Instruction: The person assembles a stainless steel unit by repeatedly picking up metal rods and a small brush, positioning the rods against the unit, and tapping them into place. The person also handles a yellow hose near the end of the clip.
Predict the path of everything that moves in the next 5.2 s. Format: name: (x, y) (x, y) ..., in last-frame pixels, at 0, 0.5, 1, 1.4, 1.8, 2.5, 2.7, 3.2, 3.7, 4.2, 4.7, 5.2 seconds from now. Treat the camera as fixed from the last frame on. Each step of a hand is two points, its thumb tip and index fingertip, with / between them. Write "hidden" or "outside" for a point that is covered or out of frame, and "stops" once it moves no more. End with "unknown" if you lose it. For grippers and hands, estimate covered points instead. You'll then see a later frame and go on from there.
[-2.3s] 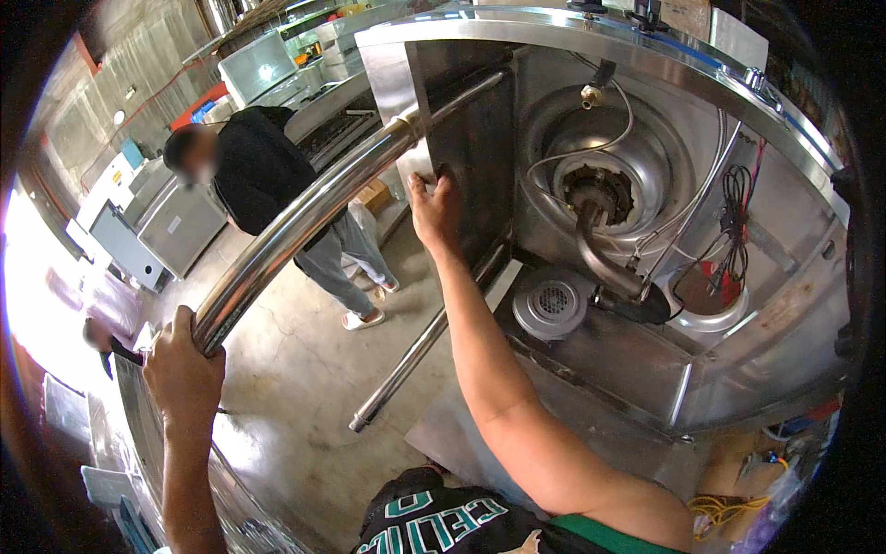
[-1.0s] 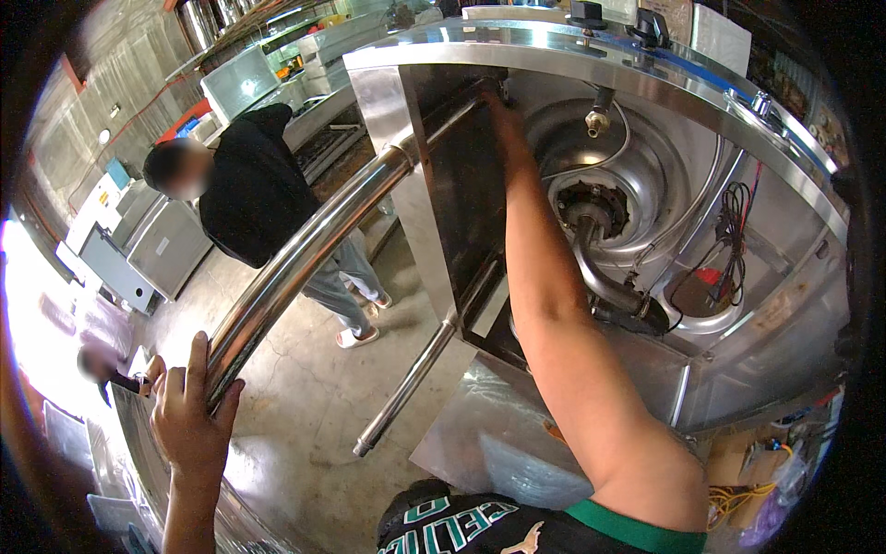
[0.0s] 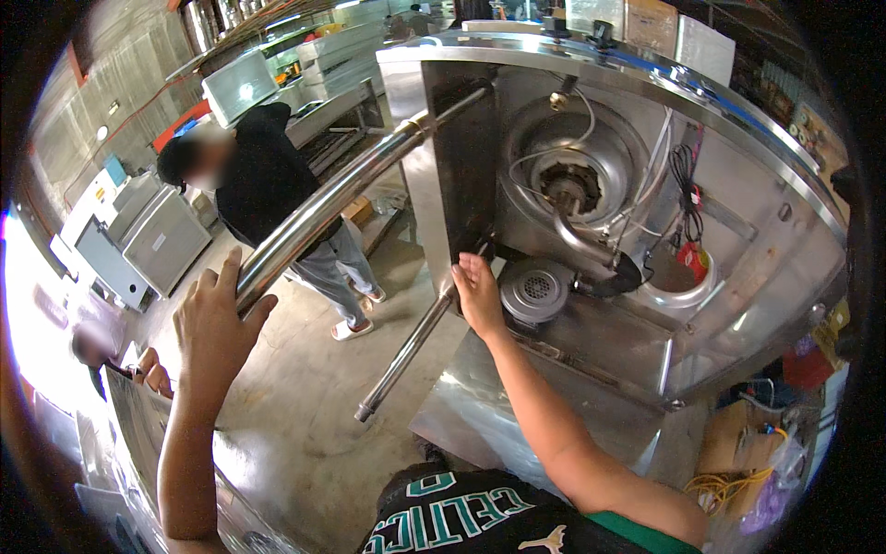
stainless steel tube leg: (353, 180) (355, 171) (331, 173) stops
small orange-handled brush: (555, 405) (555, 405) (555, 405) (555, 405) (555, 405) (555, 405) (555, 405) (550, 399) (549, 396) (574, 443) (692, 546) (743, 477)
left hand: (263, 300)/(233, 254) (263, 306)/(243, 272) (316, 457)/(286, 433) outside outside outside unknown
right hand: (457, 263)/(461, 254) (467, 320)/(466, 320) (489, 390)/(487, 385) (453, 480)/(458, 490) (369, 547)/(368, 539) outside (455, 550)/(457, 546) (559, 410)/(564, 404) (564, 405)/(569, 393) (579, 454)/(585, 451) (691, 553)/(690, 538) (742, 484)/(737, 484)

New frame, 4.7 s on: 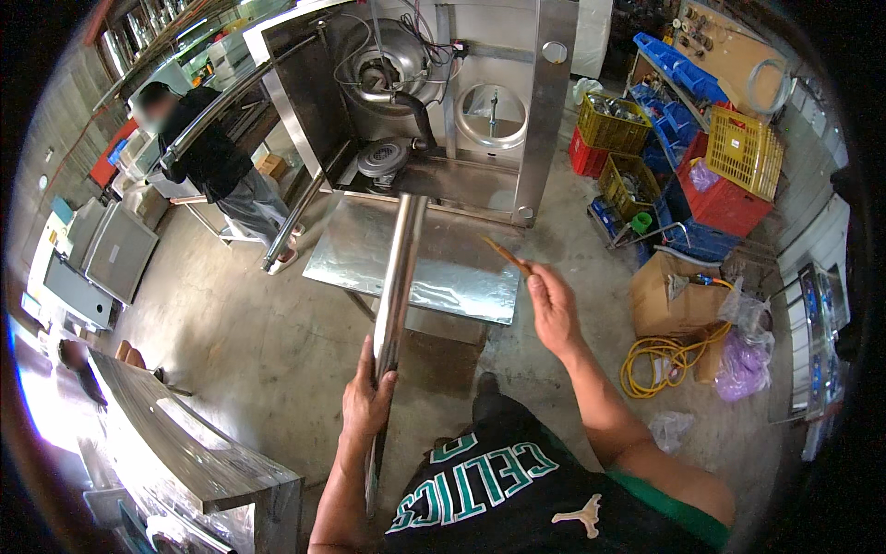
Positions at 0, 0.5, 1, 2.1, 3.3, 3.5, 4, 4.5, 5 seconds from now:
stainless steel tube leg: (386, 353) (476, 302) (454, 282) (465, 210) (579, 216) (616, 230) (614, 185) (617, 189) (621, 163)
small orange-handled brush: (509, 258) (564, 195) (537, 153) (478, 250) (484, 241) (485, 239) (485, 239) (485, 239) hidden
left hand: (392, 376)/(362, 339) (473, 336)/(451, 307) (452, 307)/(438, 290) (456, 252)/(424, 220) (546, 193)/(548, 170) (531, 95)/(518, 84) (552, 80)/(550, 76) (550, 76)/(555, 87) (552, 78)/(559, 91)
right hand: (527, 278)/(520, 266) (572, 216)/(572, 223) (545, 180)/(543, 171) (486, 266)/(487, 258) (561, 301)/(595, 287) (589, 308)/(634, 290) (596, 265)/(639, 231) (604, 270)/(645, 235) (608, 241)/(652, 185)

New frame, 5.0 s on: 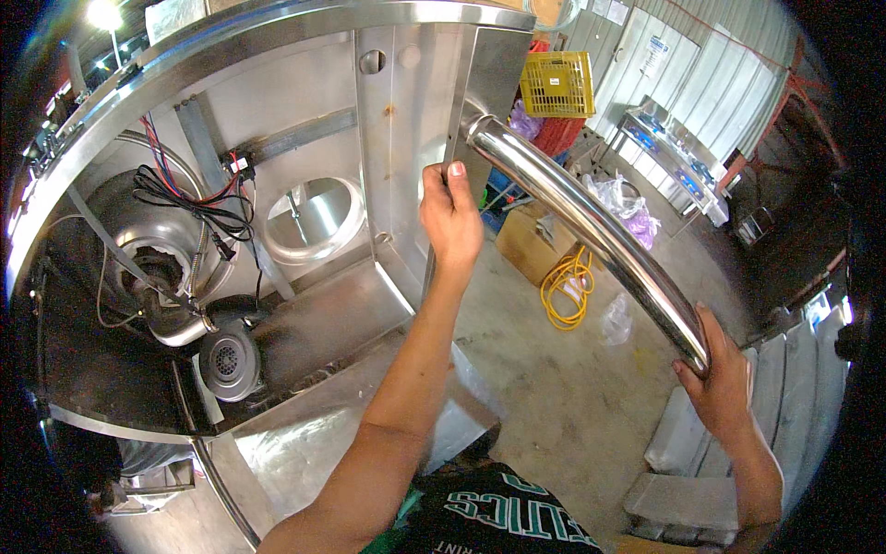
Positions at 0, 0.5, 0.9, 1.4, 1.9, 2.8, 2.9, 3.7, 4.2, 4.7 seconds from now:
stainless steel tube leg: (644, 277) (636, 269) (622, 241) (560, 187) stops
left hand: (453, 164)/(456, 174) (458, 163)/(458, 173) (462, 163)/(459, 175) stops
right hand: (679, 370)/(703, 305) (679, 373)/(701, 299) (658, 341)/(679, 293) (529, 221)/(551, 189) (534, 223)/(551, 181) (532, 221)/(554, 171) (534, 221)/(555, 173) (541, 222)/(563, 180) (537, 223)/(556, 184) (539, 216)/(557, 173)

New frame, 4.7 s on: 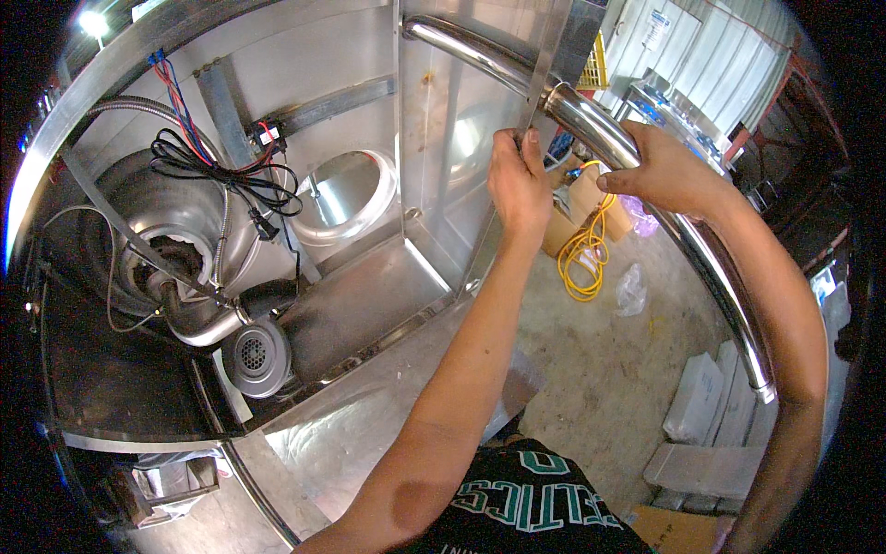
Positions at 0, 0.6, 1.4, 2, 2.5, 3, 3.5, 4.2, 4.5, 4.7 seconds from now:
stainless steel tube leg: (623, 152) (626, 155) (627, 155) (624, 152) (623, 153) (627, 159) (644, 174) (625, 154) stops
right hand: (608, 182)/(615, 142) (618, 189)/(617, 150) (618, 186)/(618, 148) (605, 177)/(616, 132) (595, 172)/(609, 139) (595, 153)/(601, 162) (735, 338)/(760, 231) (750, 364)/(781, 338) (749, 378)/(778, 341) (750, 376)/(779, 336)

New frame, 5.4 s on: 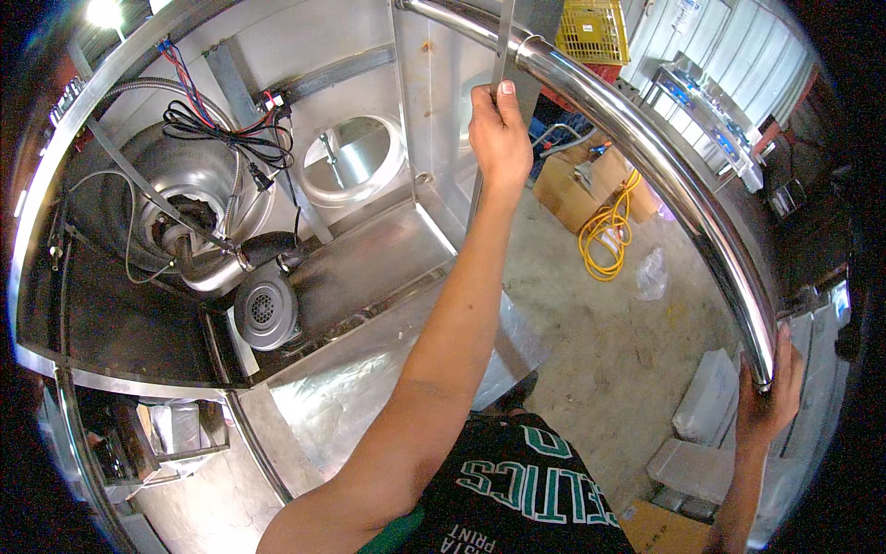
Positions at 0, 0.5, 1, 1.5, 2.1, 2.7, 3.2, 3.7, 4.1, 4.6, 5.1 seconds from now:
stainless steel tube leg: (630, 127) (633, 127) (640, 132) (643, 142) (636, 136) (629, 129) (633, 131) (632, 131) (648, 142) (632, 127) (652, 143)
right hand: (753, 360)/(784, 325) (758, 351)/(786, 317) (758, 355)/(789, 307) (746, 360)/(779, 312) (749, 361)/(776, 321) (749, 362)/(785, 322) (747, 369)/(778, 323) (764, 349)/(774, 322) (756, 340)/(773, 303) (737, 345)/(774, 291) (740, 325)/(771, 268)

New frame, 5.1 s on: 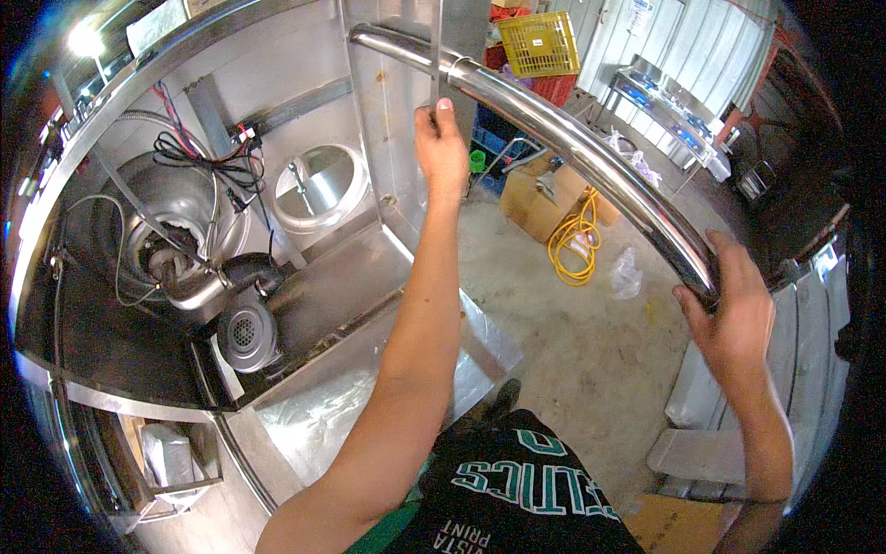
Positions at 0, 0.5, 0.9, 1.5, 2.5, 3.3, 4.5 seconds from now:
stainless steel tube leg: (561, 132) (556, 130) (556, 129) (601, 165) stops
small orange-handled brush: hidden hidden hidden (442, 331) (442, 331) (442, 331) (441, 371)
left hand: (445, 99)/(444, 113) (448, 104)/(447, 116) (457, 107)/(439, 108) (439, 432)/(427, 429) outside unknown
right hand: (691, 288)/(711, 227) (689, 295)/(689, 240) (685, 276)/(678, 237) (562, 364)/(564, 372) (575, 464)/(568, 454) (464, 339)/(461, 335) (475, 379)/(471, 377)

